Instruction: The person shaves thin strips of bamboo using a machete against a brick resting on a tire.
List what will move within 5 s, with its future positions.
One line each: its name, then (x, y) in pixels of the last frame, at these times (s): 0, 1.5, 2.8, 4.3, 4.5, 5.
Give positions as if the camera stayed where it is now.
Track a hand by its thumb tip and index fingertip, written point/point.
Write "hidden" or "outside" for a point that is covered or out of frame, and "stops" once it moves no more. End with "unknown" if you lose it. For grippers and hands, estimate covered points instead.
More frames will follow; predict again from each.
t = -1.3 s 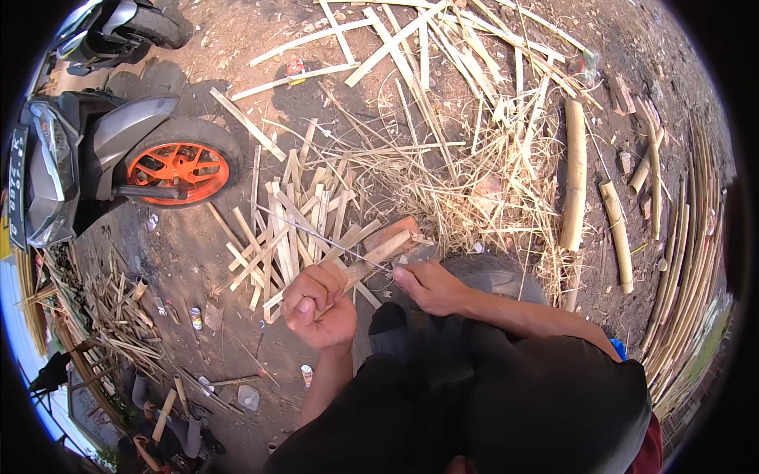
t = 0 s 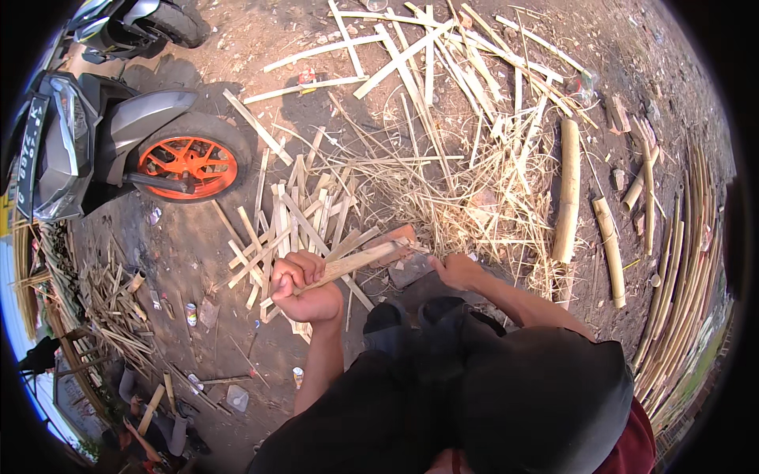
machete: (421, 250) (436, 225) (443, 204) (434, 261) (437, 257) (393, 258)
flat bamboo slat: (344, 267) (324, 265) (317, 247) (331, 280) (332, 278) (337, 277)
left hand: (279, 276)/(297, 285) (233, 311)/(254, 315) (259, 244)/(270, 252) (297, 270)/(312, 288) (302, 271)/(315, 289) (311, 272)/(323, 291)
right hand: (430, 263)/(448, 279) (449, 251)/(458, 278) (446, 225)/(464, 241) (445, 268)/(461, 283) (451, 262)/(466, 278) (424, 270)/(445, 285)

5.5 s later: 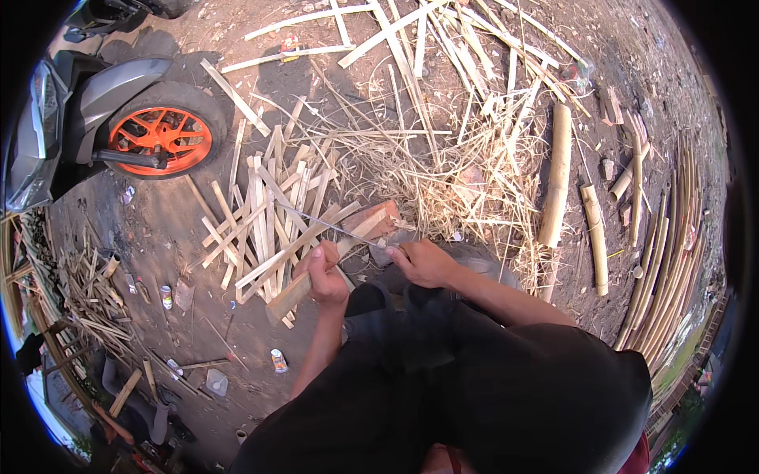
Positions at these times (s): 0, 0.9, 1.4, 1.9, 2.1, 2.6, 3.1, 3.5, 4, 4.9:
machete: (353, 236) (420, 237) (404, 240) (371, 239) (426, 232) (403, 234) (430, 236) (412, 246) (403, 245) (442, 241)
left hand: (317, 249)/(326, 270) (326, 254)/(334, 273) (309, 250)/(309, 250) (302, 246)/(307, 268) (306, 250)/(308, 271) (302, 257)/(304, 275) (307, 258)/(306, 276) (326, 271)/(322, 284) (336, 274)/(333, 285) (336, 276)/(333, 286)
right hand: (398, 246)/(416, 261) (442, 248)/(457, 263) (427, 251)/(440, 265) (414, 253)/(429, 268) (441, 240)/(455, 255) (437, 249)/(451, 261) (446, 251)/(460, 266) (442, 258)/(456, 272) (434, 258)/(448, 271) (460, 250)/(476, 265)

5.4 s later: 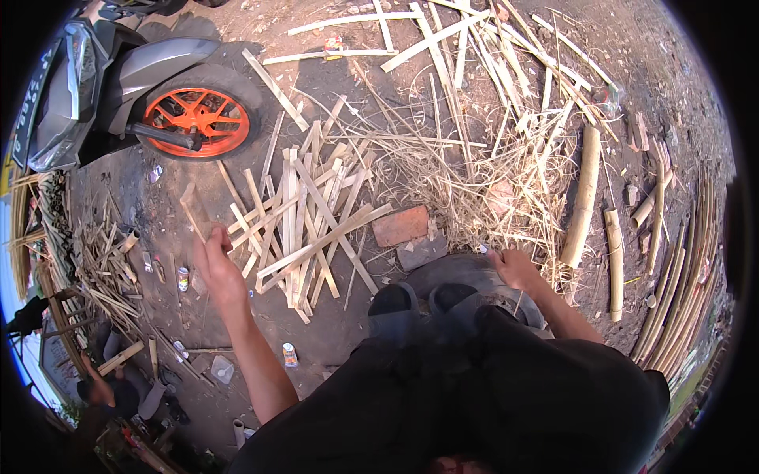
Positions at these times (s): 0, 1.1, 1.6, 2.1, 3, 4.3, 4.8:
machete: (474, 237) (503, 196) (467, 101) (476, 107) (540, 197) (516, 189) (516, 189)
flat bamboo slat: (199, 223) (305, 192) stops
thick wide bamboo slat: (438, 56) (438, 56) (438, 56) (438, 56) (438, 56) (456, 83) (517, 45)
left hand: (214, 228)/(223, 230) (339, 302)/(336, 302) (339, 306)/(336, 306) (351, 315)/(348, 315) (333, 314)/(332, 315) (334, 371)/(331, 370) (309, 352)/(305, 349)
right hand: (490, 253)/(505, 268) (509, 236)/(518, 237) (480, 118)/(486, 116) (490, 136)/(490, 134) (538, 231)/(550, 223) (453, 154)/(452, 148) (494, 120)/(492, 108)

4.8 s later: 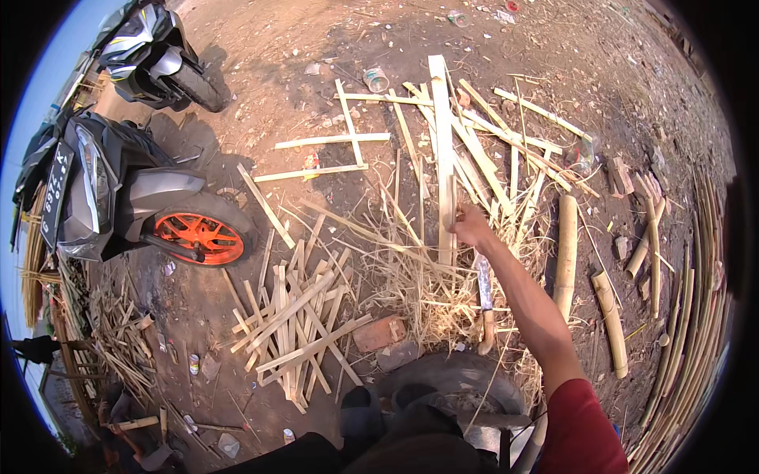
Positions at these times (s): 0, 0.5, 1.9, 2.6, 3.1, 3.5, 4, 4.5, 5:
machete: (485, 296) (485, 296) (485, 296) (488, 284) (482, 288) (488, 290) (465, 268) (337, 282) (311, 300)
thick wide bamboo slat: (444, 160) (549, 65) (285, 321) (296, 344) (304, 343) (297, 348) (292, 332) (300, 326) (298, 335)
left hand: (300, 438)/(297, 435) (277, 358)/(271, 345) (286, 338)/(249, 326) (320, 344)/(306, 332) (296, 354)/(286, 345) (253, 365)/(234, 354) (299, 334)/(286, 324) (323, 333)/(316, 312) (328, 343)/(311, 330)
right hand: (452, 228)/(451, 214) (498, 135)/(497, 119) (482, 334)/(500, 316) (480, 328)/(502, 315) (477, 324)/(482, 321) (487, 324)/(489, 318) (464, 314)/(467, 307) (392, 354)/(402, 344) (378, 375)/(387, 358)

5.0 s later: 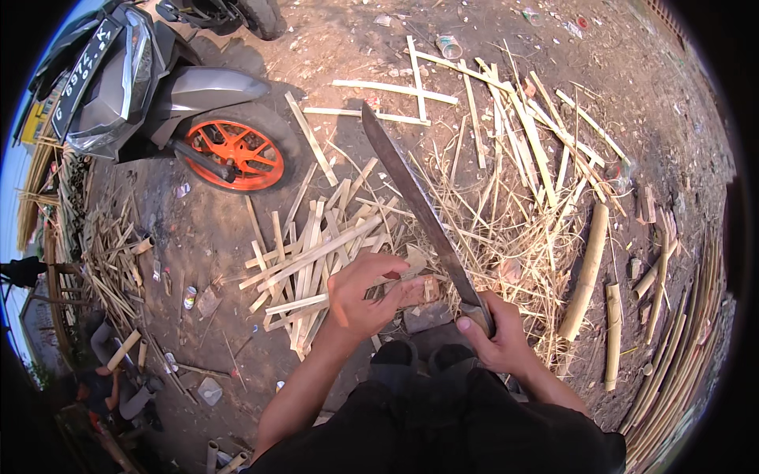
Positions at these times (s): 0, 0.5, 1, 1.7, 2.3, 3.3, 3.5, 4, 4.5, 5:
machete: (429, 223) (416, 240) (405, 257) (397, 266) (398, 270) (439, 281) (435, 284) (428, 286) (432, 273) (448, 287)
thick wide bamboo slat: (412, 261) (405, 257) (399, 265) (411, 265) (417, 265) hidden hidden (443, 280) (441, 267) (440, 272)
left hand: (415, 281)/(403, 262) (396, 264)/(389, 246) (404, 269)/(396, 260) (402, 278)/(395, 270) (404, 281)/(396, 272) (430, 287)/(469, 257) (421, 283)/(458, 265) (414, 277)/(470, 253) (475, 199)/(485, 101) (493, 204)/(517, 130)
right hand: (460, 324)/(466, 307) (462, 335)/(468, 313) (458, 340)/(464, 316) (460, 348)/(471, 318) (464, 347)/(480, 325) (493, 344)/(516, 333) (490, 349)/(514, 337) (489, 353)/(512, 342) (494, 350)/(516, 339) (492, 345)/(516, 334)

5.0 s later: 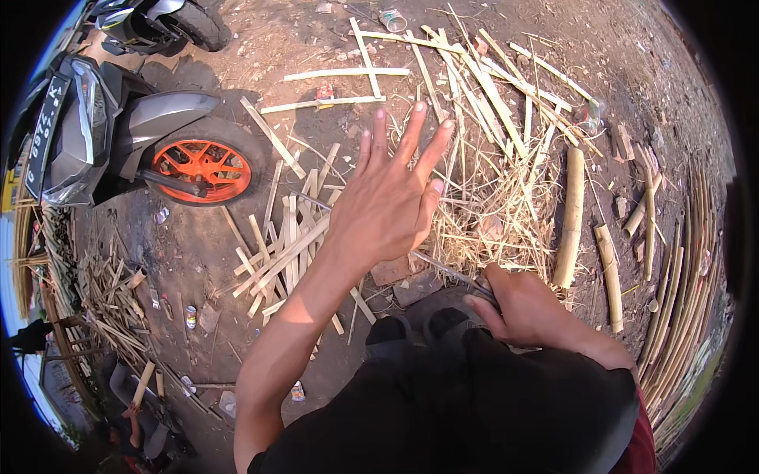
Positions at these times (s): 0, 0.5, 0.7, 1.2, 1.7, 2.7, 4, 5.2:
machete: (417, 255) (410, 258) (405, 263) (402, 248) (385, 251) (424, 251) (418, 257) (414, 252)
thick wide bamboo slat: (409, 241) (410, 246) (412, 245) (404, 233) (410, 235) (437, 237) (426, 234) (420, 227)
left hand: (429, 164)/(436, 83) (400, 188)/(409, 143) (392, 192)/(403, 175) (392, 199)/(401, 178) (389, 252)/(384, 221) (428, 231)/(432, 215) (424, 221)/(424, 206) (409, 219)/(409, 204)
right hand: (474, 307)/(499, 292) (478, 308)/(495, 292) (469, 317)/(480, 307) (462, 296)/(476, 293) (449, 293)/(462, 290) (443, 286)/(452, 286) (433, 280)/(445, 275) (424, 281)/(438, 270)

